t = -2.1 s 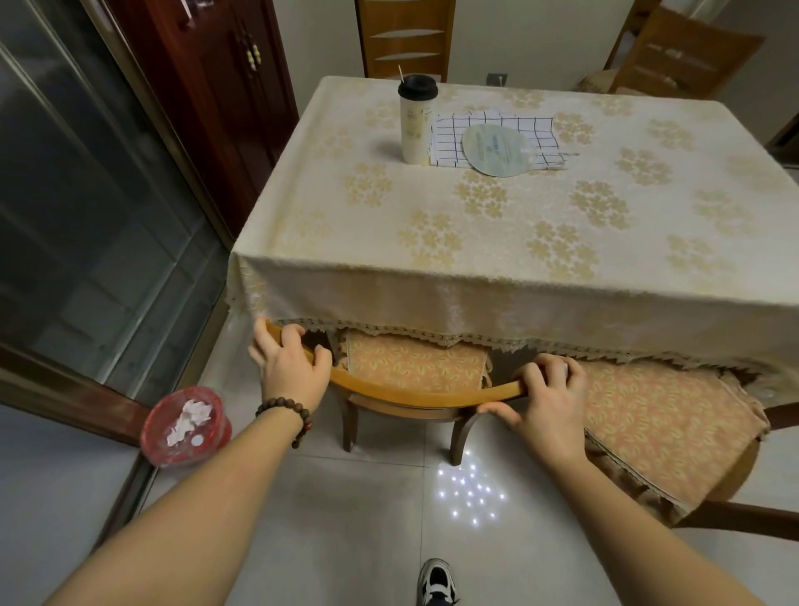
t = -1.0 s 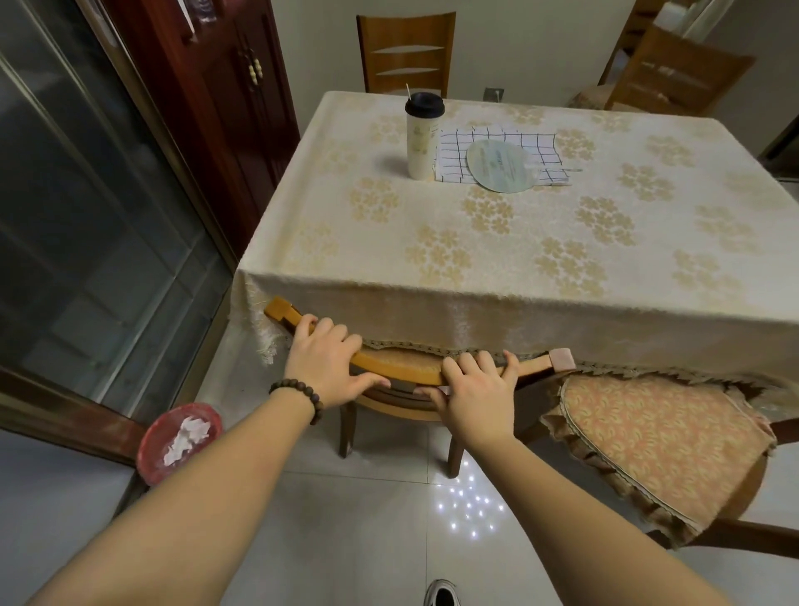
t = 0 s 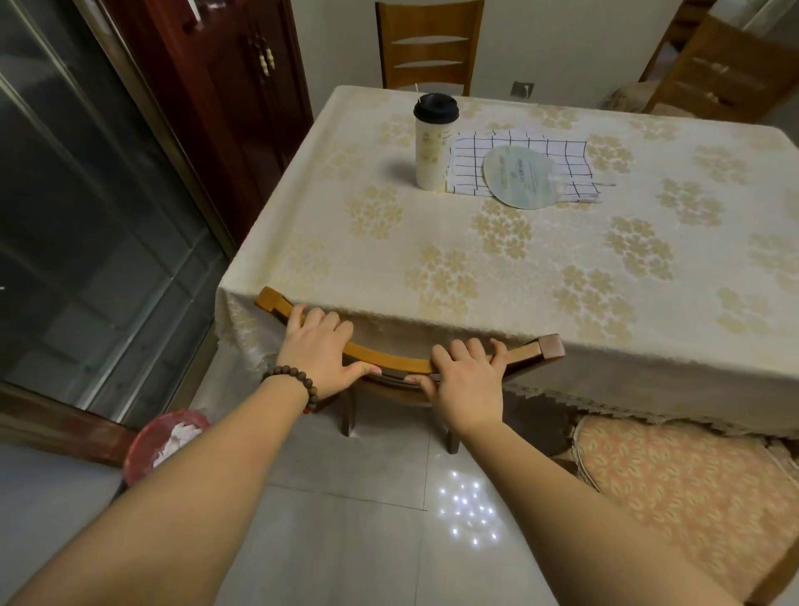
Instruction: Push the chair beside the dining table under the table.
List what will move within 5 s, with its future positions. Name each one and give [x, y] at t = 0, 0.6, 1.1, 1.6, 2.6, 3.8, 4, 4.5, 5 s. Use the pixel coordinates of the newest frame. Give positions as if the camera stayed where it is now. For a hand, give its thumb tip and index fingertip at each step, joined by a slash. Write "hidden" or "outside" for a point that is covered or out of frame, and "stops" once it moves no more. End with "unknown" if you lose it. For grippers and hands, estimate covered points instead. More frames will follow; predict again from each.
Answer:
wooden dining chair with cushion: [397, 375] [398, 369] [365, 356] stops
wooden dining chair with cushion: [705, 500] [705, 500] [705, 500] [705, 500] [705, 500] outside outside outside [762, 550]
left hand: [380, 362]/[344, 340] [383, 357]/[357, 311] [547, 470]/[526, 421] outside outside outside outside outside outside
right hand: [415, 366]/[437, 368] [420, 364]/[432, 334] [583, 488]/[603, 458] outside outside outside outside outside outside

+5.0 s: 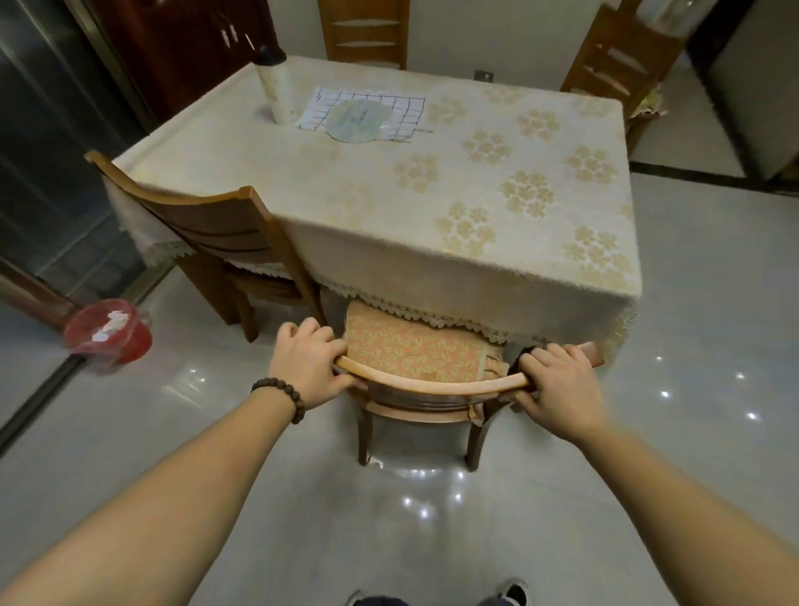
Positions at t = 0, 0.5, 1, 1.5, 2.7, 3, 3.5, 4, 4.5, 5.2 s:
wooden dining chair with cushion: [424, 385] [396, 348] [401, 329] [411, 321] [428, 309] [584, 68] stops
left hand: [365, 377]/[343, 359] [319, 294]/[304, 279] [334, 271]/[320, 257] [352, 253]/[339, 239] [395, 241]/[382, 212] [448, 257]/[441, 225] [574, 339]/[581, 303] [756, 345]/[738, 313] outside/[792, 249] [775, 141]/[742, 133]
right hand: [515, 397]/[529, 382] [438, 330]/[459, 321] [459, 309]/[468, 294] [463, 289]/[475, 278] [454, 259]/[481, 239] [489, 273]/[520, 260] [613, 381]/[651, 384] outside outside outside

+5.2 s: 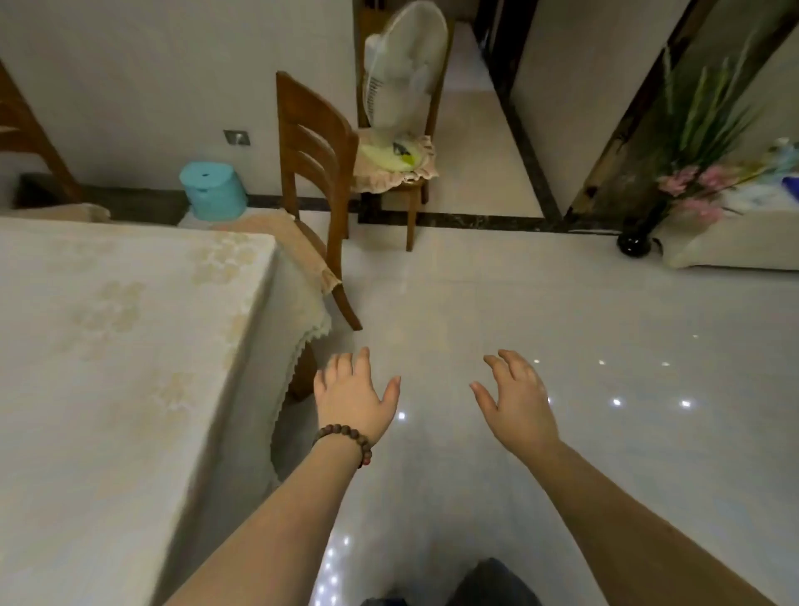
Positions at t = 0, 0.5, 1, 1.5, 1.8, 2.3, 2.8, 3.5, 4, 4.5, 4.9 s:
wooden dining chair with cushion: [306, 206] [306, 206] [306, 206] [301, 173] [302, 181] [303, 193] [295, 189] [246, 187] [212, 187] [198, 178] [203, 170]
left hand: [396, 373]/[363, 345] [388, 188]/[357, 184] [373, 100]/[337, 99] [343, 101]/[310, 107] [338, 110]/[309, 119] [336, 128]/[331, 133] [324, 113]/[319, 124] [252, 96]/[248, 105] [200, 88]/[191, 104] [174, 69]/[176, 79] [183, 63]/[190, 73]
right hand: [475, 381]/[487, 365] [455, 195]/[457, 184] [401, 112]/[398, 103] [333, 80]/[317, 73] [335, 101]/[301, 97] [322, 110]/[312, 110] [307, 104]/[298, 99] [230, 92]/[221, 85] [172, 78]/[162, 76] [145, 58]/[125, 53] [152, 54]/[134, 51]

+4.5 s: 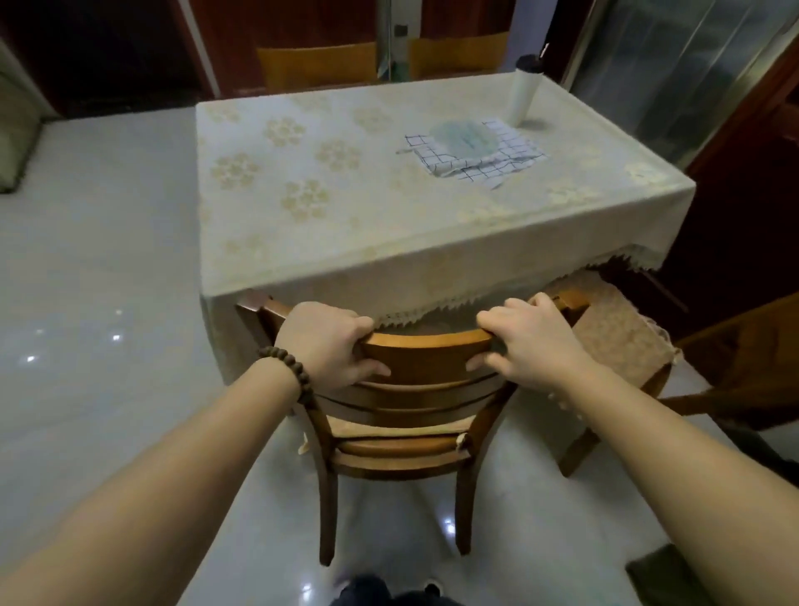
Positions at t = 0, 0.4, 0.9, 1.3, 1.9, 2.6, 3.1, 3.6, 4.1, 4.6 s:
wooden dining chair with cushion: [406, 400] [424, 430] [470, 460] [476, 451] [425, 405] [409, 362] [388, 339] [374, 319] [382, 326] [385, 316]
left hand: [395, 362]/[366, 337] [434, 426]/[396, 403] [565, 554]/[540, 554] [587, 523]/[555, 527] [441, 430]/[410, 416] [420, 362]/[400, 353] [377, 322]/[361, 310] [364, 282]/[340, 274] [376, 291]/[350, 282] [390, 270]/[361, 245]
right hand: [464, 359]/[487, 339] [510, 415]/[529, 389] [633, 486]/[630, 463] [640, 458]/[635, 439] [516, 414]/[519, 392] [488, 333]/[489, 316] [444, 301]/[444, 285] [415, 271]/[422, 258] [425, 282]/[432, 266] [426, 251]/[429, 224]

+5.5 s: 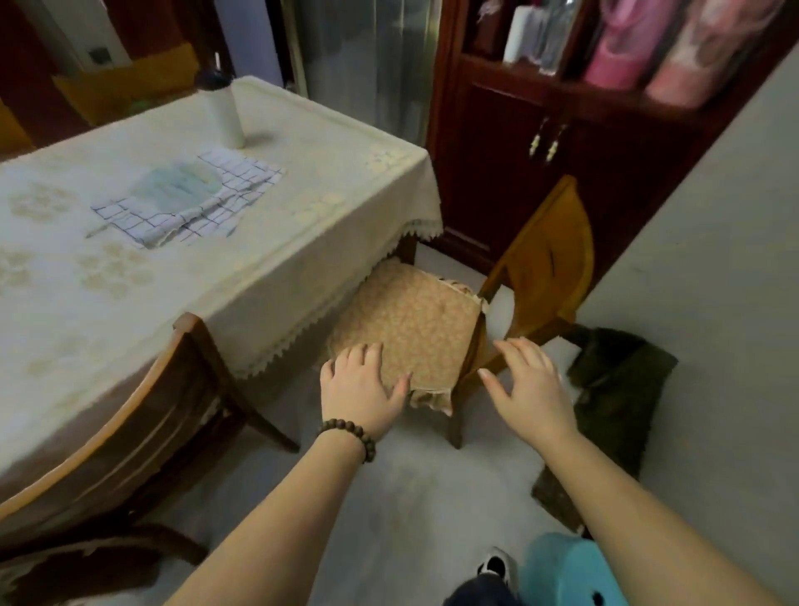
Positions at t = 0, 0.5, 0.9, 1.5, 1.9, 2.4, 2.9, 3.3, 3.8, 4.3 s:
wooden dining chair with cushion: [462, 319] [462, 319] [462, 319] [462, 319] [462, 319] [440, 337] [432, 342] [429, 344] [406, 345] [378, 349]
left hand: [407, 368]/[381, 342] [631, 283]/[592, 260] [611, 229]/[573, 214] [545, 184]/[511, 178] [524, 192]/[489, 196] [608, 243]/[542, 267] [579, 284]/[569, 295] [574, 280]/[563, 295] [502, 285]/[474, 295] [442, 280]/[405, 298]
right hand: [482, 367]/[495, 338] [685, 304]/[693, 285] [655, 245]/[660, 228] [572, 181]/[566, 167] [539, 186]/[524, 175] [591, 228]/[548, 214] [577, 244]/[563, 233] [571, 240]/[563, 231] [526, 248]/[519, 235] [473, 263]/[475, 244]

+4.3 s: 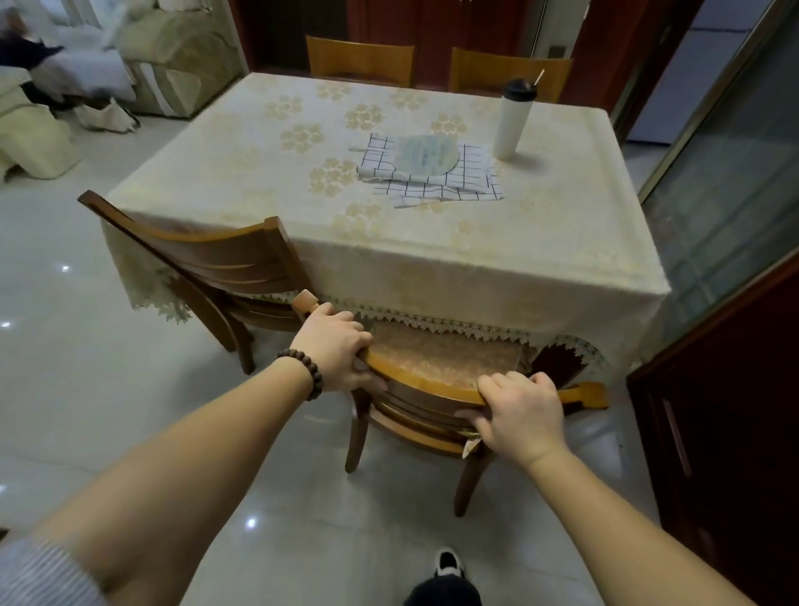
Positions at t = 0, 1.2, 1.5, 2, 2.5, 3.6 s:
wooden dining chair with cushion: [424, 397] [453, 342] [447, 331] [453, 333] [457, 335] [451, 326]
left hand: [390, 381]/[360, 357] [437, 291]/[418, 279] [437, 272]/[410, 264] [436, 288]/[416, 274] [461, 282]/[429, 268] [448, 280]/[428, 239]
right hand: [462, 413]/[489, 403] [515, 309]/[533, 295] [500, 294]/[518, 282] [514, 298]/[523, 283] [484, 307]/[499, 288] [474, 286]/[487, 279]

